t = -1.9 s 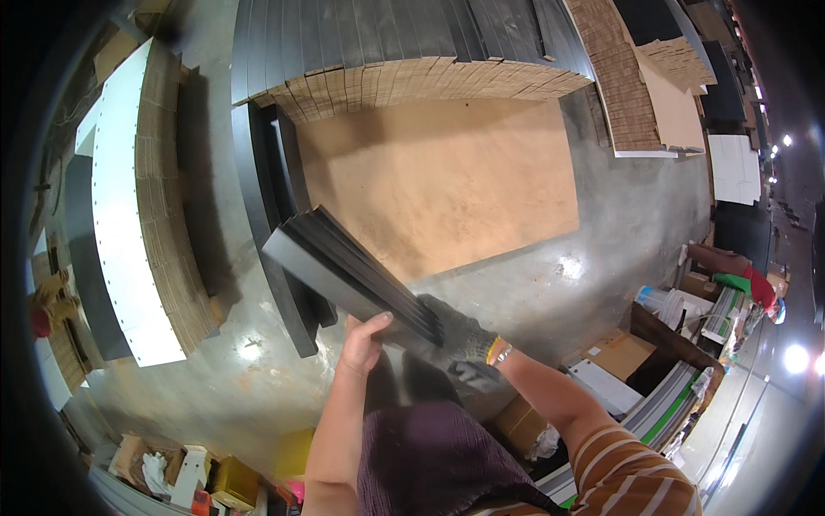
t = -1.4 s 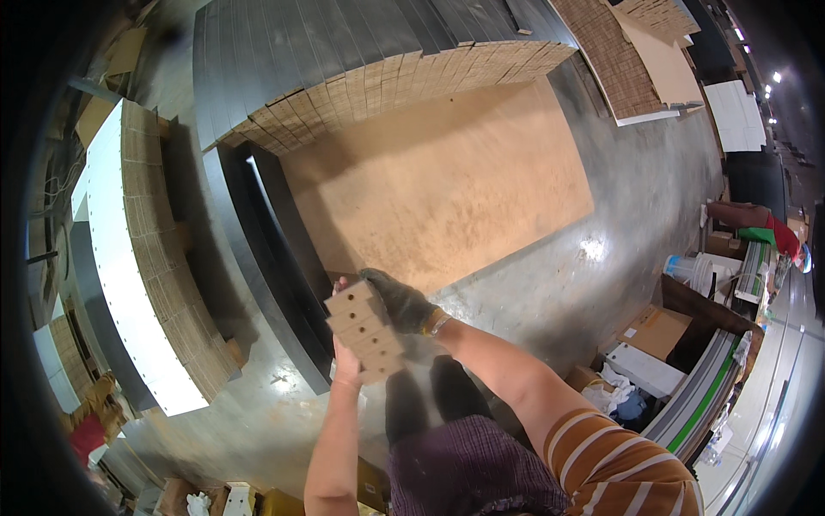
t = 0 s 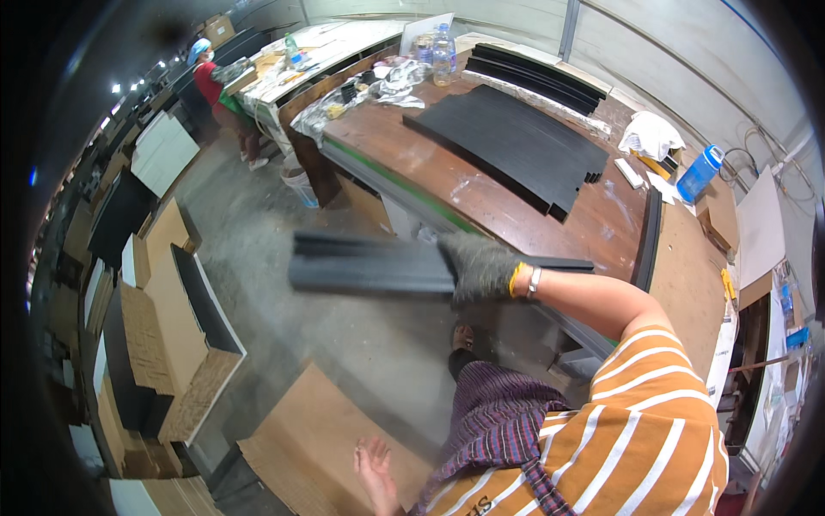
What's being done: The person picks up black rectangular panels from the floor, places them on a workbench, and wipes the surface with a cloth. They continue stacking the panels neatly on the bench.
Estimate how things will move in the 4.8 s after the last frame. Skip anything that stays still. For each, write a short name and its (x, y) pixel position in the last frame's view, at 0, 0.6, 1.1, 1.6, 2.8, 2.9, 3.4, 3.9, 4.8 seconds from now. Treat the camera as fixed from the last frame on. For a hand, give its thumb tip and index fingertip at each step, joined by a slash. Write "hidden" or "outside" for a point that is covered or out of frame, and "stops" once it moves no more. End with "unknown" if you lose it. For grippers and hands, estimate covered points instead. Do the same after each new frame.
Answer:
bundle of black panels: (419, 268) (453, 166) (459, 174) (465, 175) hidden hidden hidden hidden hidden
row of black panels: (509, 144) (509, 144) (509, 144) (509, 144) (509, 160) (510, 158) (508, 148) (502, 160) (497, 168)
left hand: (359, 448)/(361, 437) (390, 286)/(394, 285) (390, 145)/(395, 144) (497, 119)/(500, 117) (499, 104)/(497, 97) (498, 103)/(499, 94) (466, 87)/(463, 77) (461, 107)/(463, 99) (443, 86)/(432, 74)
right hand: (457, 293)/(450, 254) (451, 184)/(459, 161) (455, 196)/(474, 167) (470, 207)/(502, 183) (578, 138)/(589, 144) (581, 134)/(591, 141) (605, 158)/(614, 160) (588, 175)/(596, 175) (591, 168)/(603, 171)

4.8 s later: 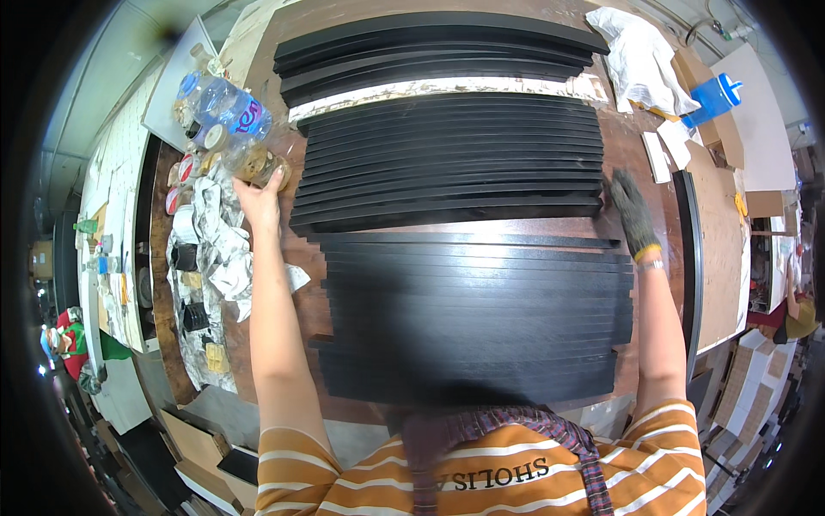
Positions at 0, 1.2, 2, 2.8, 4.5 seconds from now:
row of black panels: (462, 239) (467, 243) (457, 226) (469, 234) (481, 251)
left hand: (280, 171)/(246, 162) (362, 142)/(345, 123) (314, 130)/(308, 129) (313, 209)/(306, 203) (331, 356)/(304, 325)
right hand: (608, 188)/(615, 170) (563, 144)/(579, 128) (578, 108)/(592, 104) (598, 220)/(613, 190) (626, 303)/(641, 273)

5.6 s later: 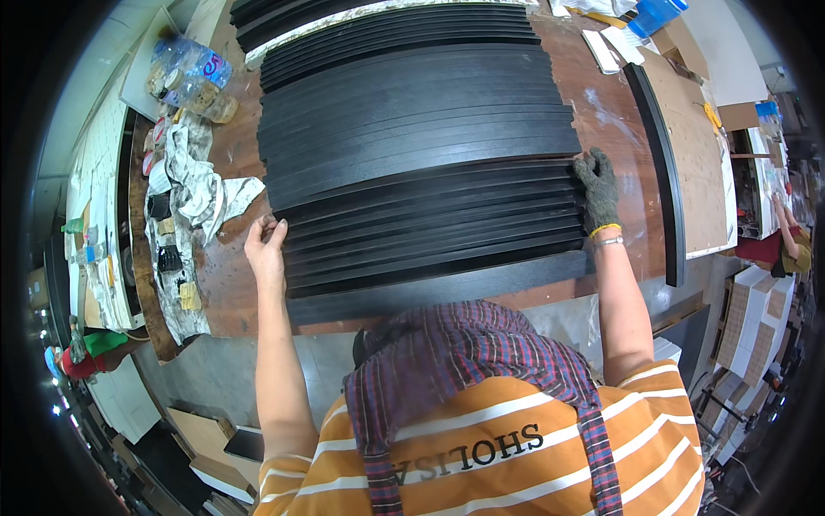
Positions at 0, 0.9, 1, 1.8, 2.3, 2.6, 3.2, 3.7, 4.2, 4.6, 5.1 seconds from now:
row of black panels: (423, 148) (419, 142) (421, 140) (422, 131) (422, 120) (425, 129) (433, 142) (433, 143) (432, 145) (419, 151) (416, 140)
left hand: (282, 223)/(276, 218) (309, 108)/(291, 92) (316, 99)/(300, 82) (316, 106)/(287, 80) (314, 174)/(294, 132) (316, 149)/(291, 116) (329, 207)/(304, 163) (291, 235)/(268, 204) (260, 253)/(265, 239) (293, 299)/(272, 282) (299, 275)/(282, 262)
right hand: (574, 162)/(588, 150) (531, 88)/(551, 64) (526, 79)/(543, 54) (520, 71)/(537, 48) (539, 94)/(558, 63) (520, 98)/(536, 69) (553, 140)/(573, 106) (596, 169)/(597, 147) (583, 193)/(583, 165) (583, 242)/(593, 221) (580, 217)/(592, 207)

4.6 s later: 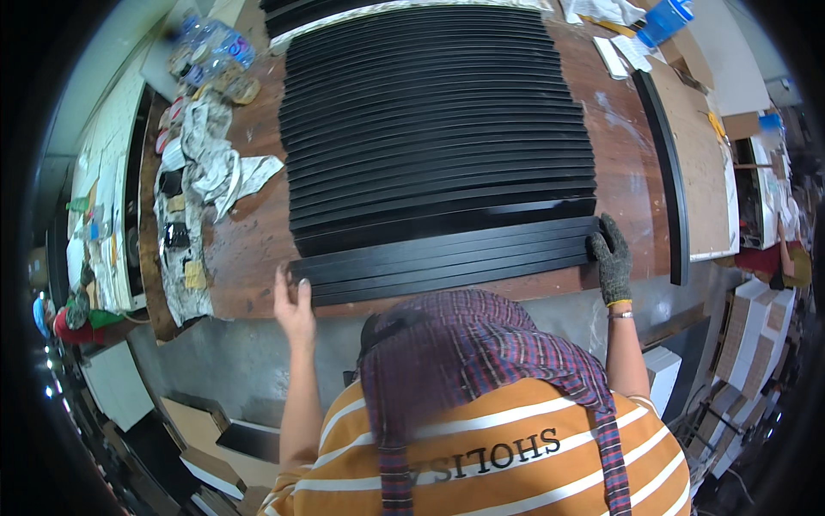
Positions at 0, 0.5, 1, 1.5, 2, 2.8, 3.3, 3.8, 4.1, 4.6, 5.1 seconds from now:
left hand: (302, 281)/(281, 264) (310, 257)/(293, 244) (311, 235)/(306, 232) (303, 241)/(290, 231) (328, 176)/(318, 157) (326, 147)/(295, 116) (342, 123)/(315, 96) (246, 205)/(264, 199) (267, 191)/(277, 183) (272, 152)/(281, 148) (274, 163)/(264, 151)
right hand: (591, 237)/(601, 218) (589, 213)/(600, 205) (587, 194)/(592, 190) (588, 193)/(598, 180) (567, 147)/(583, 130) (557, 127)/(580, 97) (529, 101)/(548, 75) (596, 133)/(592, 118) (589, 130)/(580, 114) (574, 131)/(570, 114) (583, 132)/(588, 116)

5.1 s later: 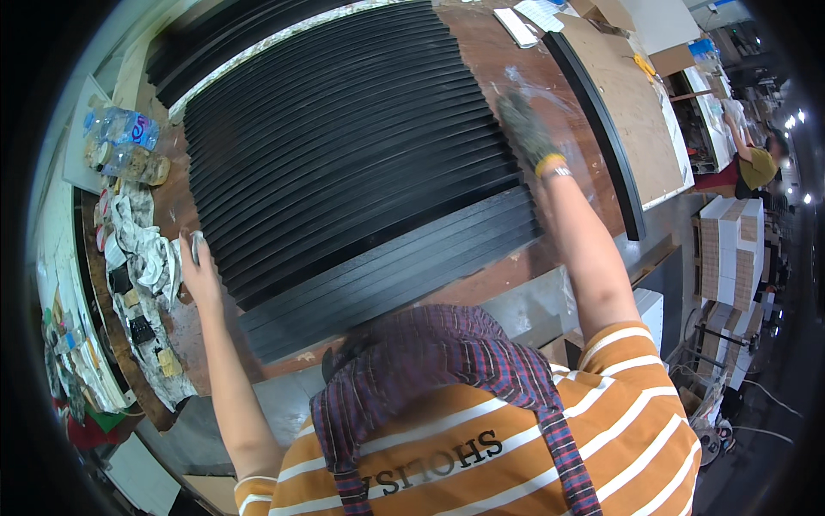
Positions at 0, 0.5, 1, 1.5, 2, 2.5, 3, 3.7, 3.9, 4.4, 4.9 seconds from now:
white wiping cloth: (155, 258) (155, 258) (155, 258) (155, 258) (172, 258) (409, 276) (350, 314) (486, 301) (478, 272) (519, 267) (460, 274)
left hand: (202, 238)/(191, 227) (284, 297)/(250, 269) (233, 327)/(238, 306) (235, 315)/(232, 299) (192, 259)/(164, 238) (402, 270)/(405, 251) (360, 317)/(350, 307) (456, 295)/(452, 286) (489, 273)/(491, 265) (512, 283)/(523, 272) (452, 294)/(464, 277)
right hand: (498, 115)/(502, 95) (502, 185)/(525, 157) (528, 199)/(531, 179) (523, 197)/(529, 179) (526, 197)/(531, 182) (520, 196)/(530, 175) (509, 213)/(511, 179) (509, 207)/(508, 174) (509, 208)/(507, 175) (505, 217)/(502, 181) (499, 256)/(490, 216)

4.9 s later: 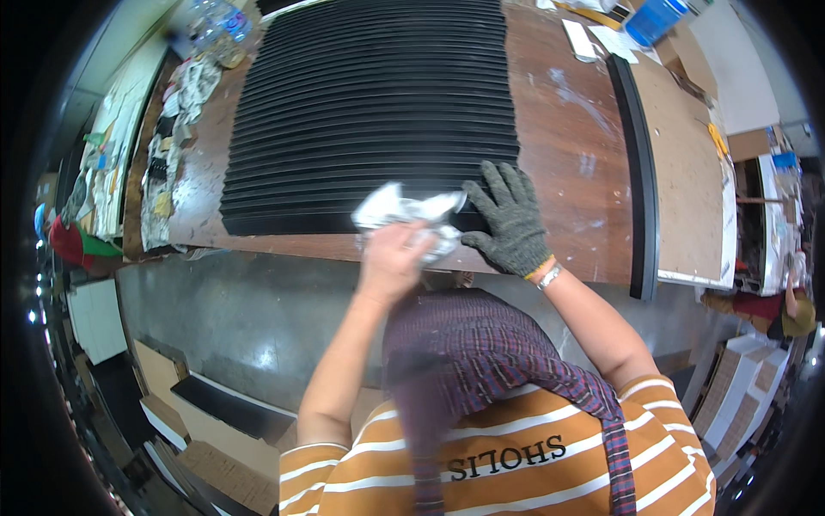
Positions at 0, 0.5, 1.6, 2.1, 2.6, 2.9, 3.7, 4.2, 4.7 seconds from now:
white wiping cloth: (406, 217) (338, 163) (449, 122) (365, 66) (245, 99) (485, 154) (505, 189) (491, 183) (466, 178)
left hand: (409, 256)/(427, 243) (343, 210)/(340, 181) (462, 135)/(463, 123) (387, 74)/(378, 68) (231, 116)/(232, 104) (473, 182)/(490, 179) (466, 194)/(487, 192) (456, 219)/(487, 216) (437, 219)/(461, 204)
right hand: (467, 234)/(469, 184) (477, 232)/(505, 165) (473, 238)/(502, 172) (472, 243)/(502, 179) (468, 240)/(501, 178) (467, 238)/(493, 179) (478, 227)/(506, 178) (475, 224)/(513, 169) (473, 215)/(512, 158)

